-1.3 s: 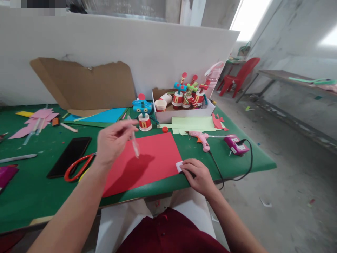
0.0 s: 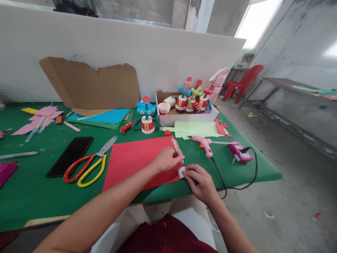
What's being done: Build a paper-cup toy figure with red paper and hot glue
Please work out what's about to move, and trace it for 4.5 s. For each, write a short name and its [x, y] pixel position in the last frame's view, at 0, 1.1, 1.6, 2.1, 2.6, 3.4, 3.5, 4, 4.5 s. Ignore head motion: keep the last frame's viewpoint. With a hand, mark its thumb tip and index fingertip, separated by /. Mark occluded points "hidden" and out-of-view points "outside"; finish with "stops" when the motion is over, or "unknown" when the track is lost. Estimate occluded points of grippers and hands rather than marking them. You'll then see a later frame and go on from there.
clear plastic pen: [178, 150] [174, 153] [175, 154] [176, 155] [150, 143] [124, 140] [136, 142] [168, 134] [170, 132]
small white paper roll: [182, 172] [182, 170] [182, 170] [182, 170] [182, 171] [183, 166] [183, 158] [169, 154] [171, 171]
left hand: [184, 156]/[183, 161] [182, 157]/[182, 162] [183, 158]/[183, 163] [181, 158]/[183, 164] [166, 148]/[168, 151] [122, 136]/[122, 137] [128, 137]/[129, 139] [161, 133]/[163, 133] [173, 131]/[176, 130]
right hand: [187, 174]/[181, 174] [189, 174]/[182, 172] [188, 173]/[182, 173] [188, 173]/[182, 171] [189, 174]/[183, 173] [185, 170]/[183, 167] [182, 161]/[181, 158] [169, 156]/[166, 154] [173, 174]/[168, 170]

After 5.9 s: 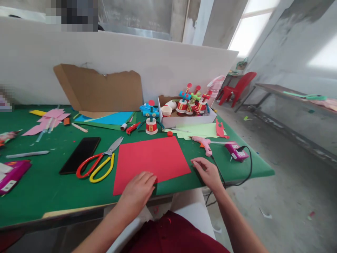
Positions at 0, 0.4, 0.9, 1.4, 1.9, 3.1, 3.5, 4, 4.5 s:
red paper sheet: [151, 162] [150, 161] [150, 161] [151, 160] [151, 161] [150, 156] [150, 156] [156, 157] [155, 159]
left hand: [149, 183]/[156, 178] [149, 182]/[156, 178] [145, 183]/[152, 176] [128, 185]/[139, 180] [129, 185]/[139, 180] [127, 168]/[121, 177] [125, 169]/[122, 175] [119, 173]/[116, 183] [118, 174]/[113, 185]
right hand: [194, 161]/[191, 162] [191, 168]/[190, 161] [189, 170]/[186, 173] [190, 170]/[185, 170] [188, 170]/[184, 171] [183, 165]/[188, 170] [183, 165]/[188, 169] [185, 165]/[193, 171] [185, 164]/[193, 171]

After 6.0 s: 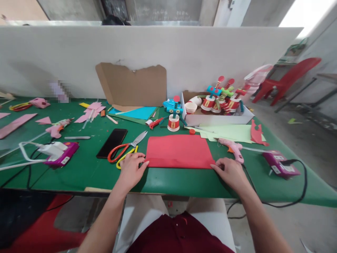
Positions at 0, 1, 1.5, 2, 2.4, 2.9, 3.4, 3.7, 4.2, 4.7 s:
red paper sheet: [178, 151] [175, 157] [172, 158] [174, 156] [175, 157] [175, 156] [175, 156] [175, 156] [176, 155] [178, 155]
left hand: [147, 161]/[146, 166] [142, 171]/[139, 179] [140, 171]/[137, 179] [152, 177]/[173, 171] [154, 178]/[173, 172] [156, 179]/[172, 173] [153, 178]/[171, 174] [154, 177]/[172, 173] [167, 185]/[176, 172] [182, 203]/[174, 174]
right hand: [211, 163]/[218, 170] [209, 166]/[217, 174] [209, 168]/[216, 175] [210, 169]/[217, 174] [212, 168]/[215, 169] [176, 206]/[174, 174] [188, 204]/[182, 174] [199, 199]/[192, 173] [176, 205]/[172, 174] [177, 203]/[172, 174]

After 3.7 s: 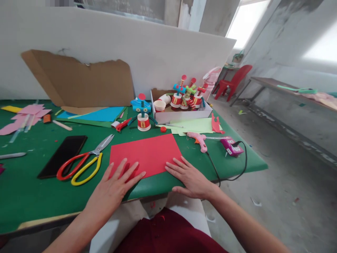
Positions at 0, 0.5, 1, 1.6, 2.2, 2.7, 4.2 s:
left hand: [125, 182]/[145, 173] [140, 187]/[148, 171] [157, 200]/[147, 174] [140, 191]/[135, 171] [110, 177]/[107, 186] [131, 182]/[129, 166] [135, 200]/[124, 174]
right hand: [172, 191]/[165, 168] [150, 204]/[145, 173] [152, 202]/[144, 174] [153, 199]/[144, 174] [154, 200]/[144, 174] [155, 198]/[144, 174] [169, 191]/[162, 168]

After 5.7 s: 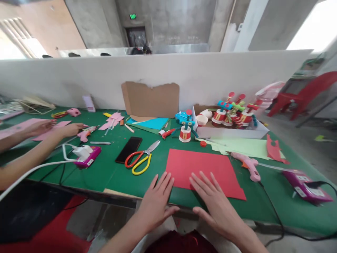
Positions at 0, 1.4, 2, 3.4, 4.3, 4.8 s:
left hand: [177, 207]/[174, 179] [188, 199]/[187, 174] [187, 206]/[186, 177] [172, 200]/[170, 174] [177, 171]/[185, 167] [167, 134]/[168, 132]
right hand: [192, 206]/[189, 178] [181, 199]/[179, 174] [215, 202]/[215, 175] [202, 202]/[207, 177] [183, 156]/[177, 152] [187, 153]/[186, 158]

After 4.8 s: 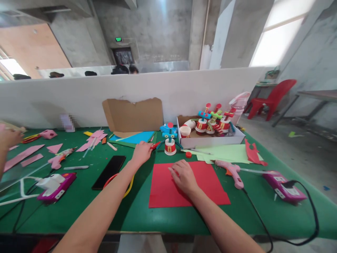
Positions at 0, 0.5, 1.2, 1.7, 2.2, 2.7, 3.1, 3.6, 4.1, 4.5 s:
red utility knife: [155, 146] [148, 144] [136, 201] [135, 207] [133, 207] [132, 208] [132, 209] [136, 210] [137, 212] [134, 210]
left hand: [150, 149]/[152, 146] [143, 147]/[144, 141] [121, 209]/[134, 195] [116, 215]/[136, 200] [110, 219]/[134, 202] [107, 223]/[132, 203] [107, 225]/[134, 203] [113, 225]/[137, 204] [115, 227]/[139, 204] [113, 224]/[136, 203]
right hand: [170, 167]/[170, 172] [171, 167]/[172, 172] [161, 196]/[157, 196] [160, 199]/[152, 196] [159, 200]/[152, 198] [159, 201]/[152, 198] [160, 201]/[152, 198] [160, 200]/[152, 198] [160, 199]/[152, 198] [154, 200]/[147, 198]

